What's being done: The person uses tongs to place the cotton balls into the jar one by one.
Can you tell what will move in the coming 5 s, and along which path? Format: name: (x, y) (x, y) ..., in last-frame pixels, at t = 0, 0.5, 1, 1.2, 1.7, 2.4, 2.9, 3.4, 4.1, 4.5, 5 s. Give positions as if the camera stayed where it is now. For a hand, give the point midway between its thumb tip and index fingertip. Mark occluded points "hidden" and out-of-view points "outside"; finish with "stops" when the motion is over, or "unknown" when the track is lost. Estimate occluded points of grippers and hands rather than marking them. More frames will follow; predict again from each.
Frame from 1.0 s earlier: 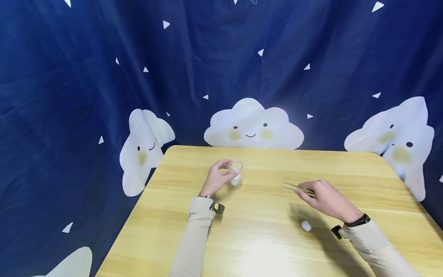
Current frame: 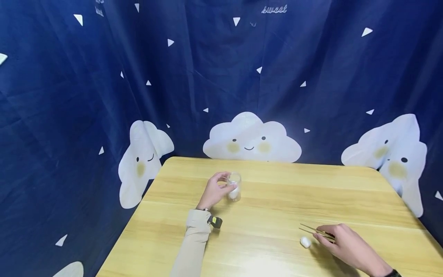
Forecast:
metal tweezers: (316, 232) (323, 245) (321, 251) (320, 251) (317, 247) (312, 239) (310, 235) (308, 230) (304, 226) (302, 222) (297, 216)
white cotton ball: (305, 242) (305, 242) (302, 244) (303, 245) (299, 242) (295, 235) (293, 230) (291, 226) (288, 222) (284, 218) (280, 212)
right hand: (313, 237) (321, 251) (320, 258) (321, 259) (317, 256) (311, 247) (308, 242) (310, 240) (307, 235) (305, 230) (296, 223)

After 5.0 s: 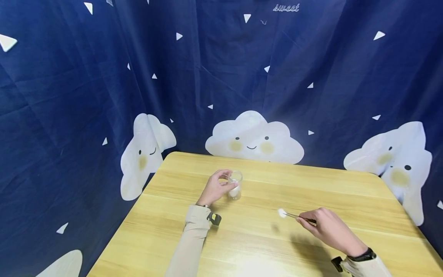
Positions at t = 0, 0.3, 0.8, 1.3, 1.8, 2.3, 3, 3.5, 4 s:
metal tweezers: (298, 218) (296, 214) (291, 207) (286, 199) (281, 193) (277, 188) (268, 179) (257, 176) (252, 177)
white cotton ball: (282, 213) (280, 209) (276, 204) (271, 195) (266, 189) (263, 184) (254, 176) (244, 173) (239, 174)
right hand: (297, 224) (296, 221) (290, 214) (286, 205) (280, 198) (279, 194) (268, 185) (261, 182) (252, 183)

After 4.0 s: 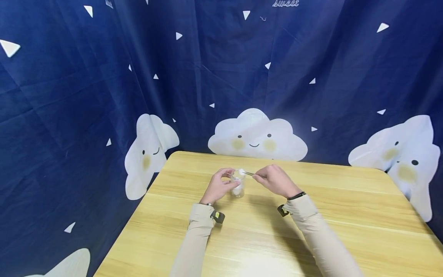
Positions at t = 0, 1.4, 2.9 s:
metal tweezers: (254, 175) (275, 172) (275, 188)
right hand: (254, 181) (275, 176) (280, 193)

